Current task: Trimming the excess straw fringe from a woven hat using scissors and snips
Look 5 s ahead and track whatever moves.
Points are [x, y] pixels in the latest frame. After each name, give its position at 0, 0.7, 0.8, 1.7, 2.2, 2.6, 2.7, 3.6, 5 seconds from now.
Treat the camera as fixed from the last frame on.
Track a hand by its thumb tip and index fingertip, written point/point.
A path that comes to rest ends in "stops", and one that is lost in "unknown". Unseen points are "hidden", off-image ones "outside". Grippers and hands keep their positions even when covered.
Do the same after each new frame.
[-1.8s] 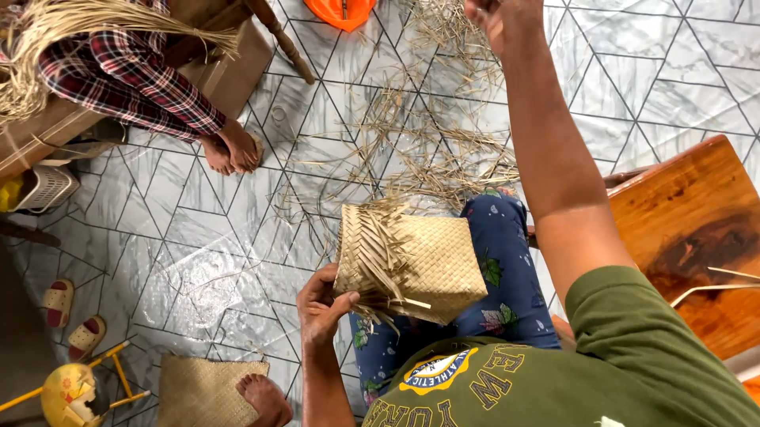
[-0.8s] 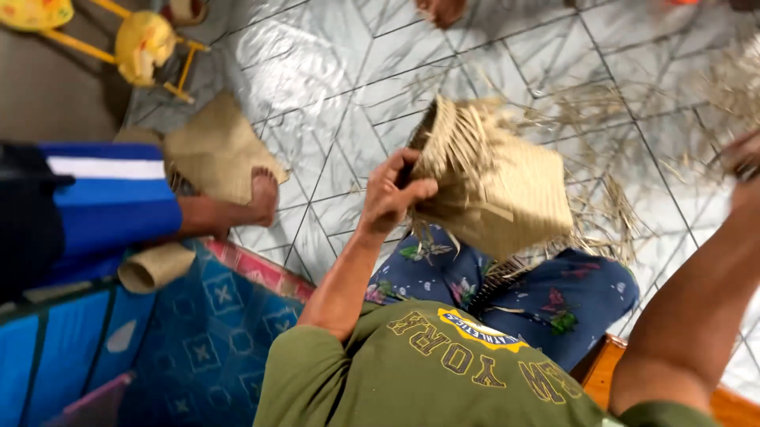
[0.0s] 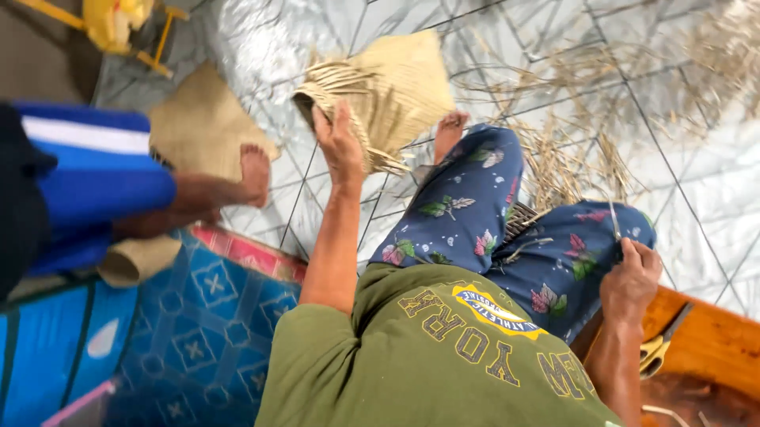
woven straw hat with fringe: [378, 97] [576, 129] [576, 127] [589, 159] [594, 171] [591, 173] [590, 174] [579, 181] [590, 183]
black-handled scissors: [617, 232] [621, 257] [626, 253] [550, 253] [559, 252] [563, 249] [561, 248] [564, 250] [572, 259]
left hand: [340, 104]/[326, 99] [515, 135]/[518, 125] [516, 136]/[516, 132] [558, 199]/[549, 190] [561, 222]/[552, 215] [558, 225]/[552, 220] [558, 226]/[554, 220] [540, 216]/[532, 220] [561, 222]/[547, 219]
right hand: [626, 264]/[624, 241] [611, 275]/[618, 264] [610, 275]/[613, 261] [538, 280]/[559, 256] [547, 275]/[572, 249] [549, 272]/[574, 247] [548, 272]/[574, 249] [552, 270]/[577, 248] [562, 272]/[585, 256]

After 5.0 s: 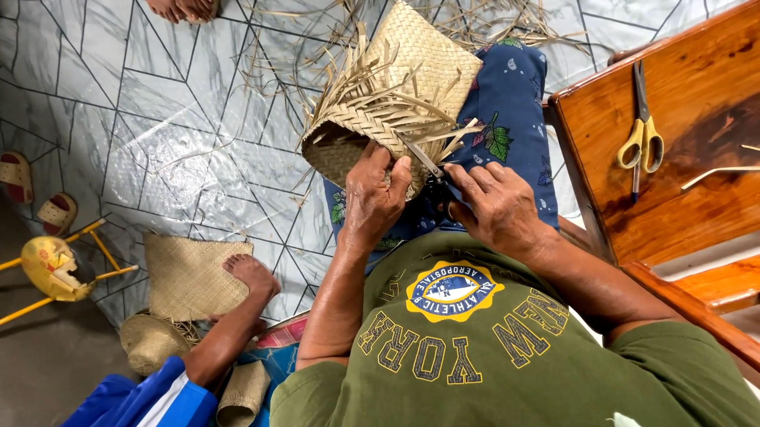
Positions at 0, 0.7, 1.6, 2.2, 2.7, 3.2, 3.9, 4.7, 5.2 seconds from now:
woven straw hat with fringe: [392, 101] [348, 108] [351, 136] [368, 129] [374, 126] [377, 123] [395, 116] [393, 121] [396, 111]
black-handled scissors: [441, 177] [416, 166] [405, 192] [420, 189] [427, 191] [430, 184] [441, 184] stops
left hand: [403, 157]/[397, 160] [383, 151]/[372, 166] [351, 158]/[347, 153] [367, 161]/[362, 169] [385, 157]/[379, 165] [386, 157]/[380, 167] [405, 164]/[390, 173] [409, 165]/[395, 176] [384, 157]/[377, 179]
right hand: [445, 195]/[447, 165] [431, 194]/[426, 162] [418, 211]/[414, 179] [431, 210]/[426, 179] [438, 210]/[436, 182] [447, 204]/[444, 179] [451, 208]/[448, 176] [452, 199]/[451, 172] [449, 200]/[448, 169]

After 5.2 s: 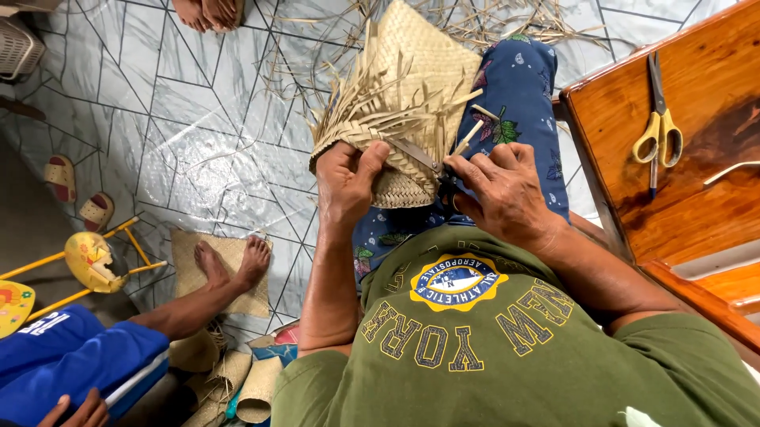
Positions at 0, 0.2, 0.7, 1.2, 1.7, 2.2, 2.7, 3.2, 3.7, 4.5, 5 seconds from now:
woven straw hat with fringe: [395, 101] [399, 91] [401, 96] [404, 97] [404, 100] [390, 84] [374, 93] [375, 99] [383, 98] [381, 93] [390, 84]
left hand: [385, 145]/[379, 167] [389, 149]/[382, 159] [393, 145]/[387, 156] [407, 148]/[397, 158] [410, 149]/[399, 162] [392, 144]/[383, 155] [403, 154]/[386, 165] [386, 159]/[384, 165] [409, 159]/[397, 165] [387, 149]/[385, 152] [410, 153]/[399, 159]
right hand: [450, 188]/[446, 156] [449, 181]/[445, 145] [450, 177]/[447, 147] [450, 179]/[449, 147] [458, 177]/[452, 152] [448, 180]/[444, 141] [435, 182]/[433, 153] [442, 182]/[437, 161] [442, 186]/[443, 155] [451, 201]/[454, 172] [446, 194]/[447, 166]

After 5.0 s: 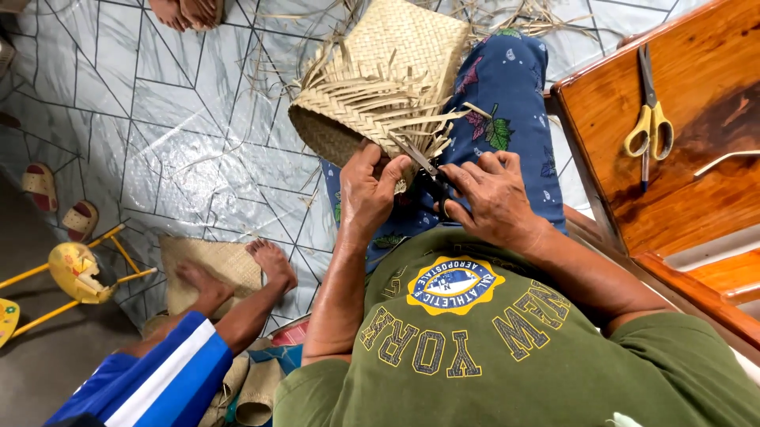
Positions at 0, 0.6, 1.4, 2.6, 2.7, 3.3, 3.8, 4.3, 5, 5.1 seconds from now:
left hand: [403, 157]/[392, 163] [415, 150]/[403, 154] [417, 154]/[409, 151] [416, 161]/[412, 158] [416, 160]/[412, 159] [414, 159]/[406, 162] [410, 155]/[401, 162] [393, 148]/[388, 148] [378, 151]/[368, 145] [382, 152]/[372, 146]
right hand: [441, 198]/[441, 169] [446, 185]/[451, 155] [444, 189]/[447, 162] [440, 190]/[443, 158] [440, 190]/[443, 159] [441, 188]/[445, 163] [439, 185]/[443, 155] [443, 195]/[444, 161] [438, 203]/[439, 171] [437, 199]/[436, 166]

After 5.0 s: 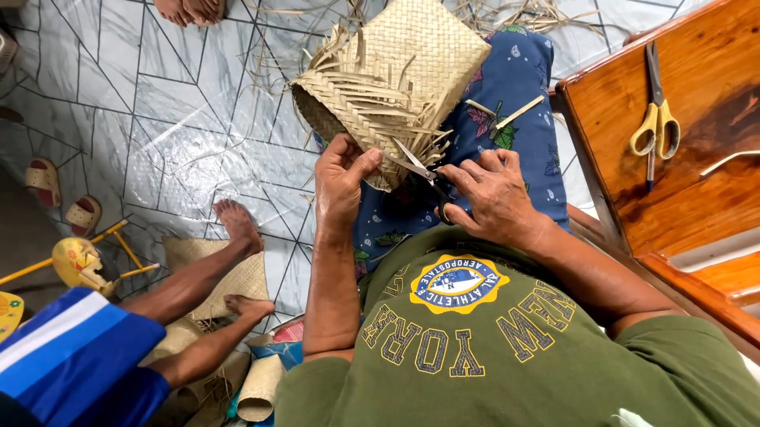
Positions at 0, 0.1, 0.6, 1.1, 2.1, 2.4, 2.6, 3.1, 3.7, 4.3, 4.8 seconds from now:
woven straw hat with fringe: [389, 88] [393, 87] [399, 87] [401, 85] [408, 83] [403, 89] [405, 89] stops
black-handled scissors: [431, 177] [431, 173] [428, 159] [430, 159] [431, 158] [430, 164] [430, 164] [434, 158] stops
left hand: [381, 150]/[371, 144] [385, 151]/[375, 145] [407, 153]/[398, 150] [416, 151]/[407, 154] [417, 157]/[404, 157] [397, 149]/[394, 150] [400, 145]/[394, 152] [407, 139]/[401, 146] [412, 140]/[404, 151] [413, 140]/[407, 153] [400, 136]/[398, 151]
right hand: [441, 202]/[443, 171] [440, 199]/[440, 166] [430, 188]/[436, 151] [431, 183]/[441, 149] [435, 181]/[443, 148] [433, 186]/[440, 153] [433, 183]/[441, 151] [439, 179]/[444, 149] [436, 180]/[447, 143] [441, 177]/[448, 146] [441, 179]/[448, 149]

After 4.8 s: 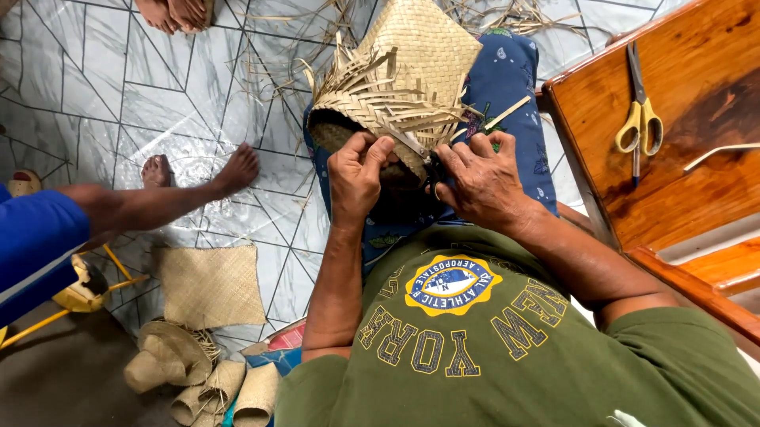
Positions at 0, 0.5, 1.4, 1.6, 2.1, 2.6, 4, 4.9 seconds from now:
woven straw hat with fringe: [395, 85] [395, 95] [395, 99] [383, 89] [346, 95] [333, 111] [349, 75] [356, 89]
black-handled scissors: [427, 160] [432, 161] [430, 162] [438, 165] [440, 200] [431, 209] [430, 171] [422, 163]
left hand: [390, 138]/[389, 153] [398, 140]/[397, 152] [394, 136]/[390, 147] [362, 115]/[354, 129] [300, 66]/[279, 90] [303, 44]/[282, 63] [335, 95]/[320, 92] [384, 148]/[366, 131]
right hand: [432, 180]/[438, 150] [438, 179]/[441, 150] [435, 181]/[437, 154] [443, 186]/[443, 152] [460, 222]/[444, 193] [450, 240]/[437, 205] [436, 200]/[434, 165] [431, 183]/[428, 154]

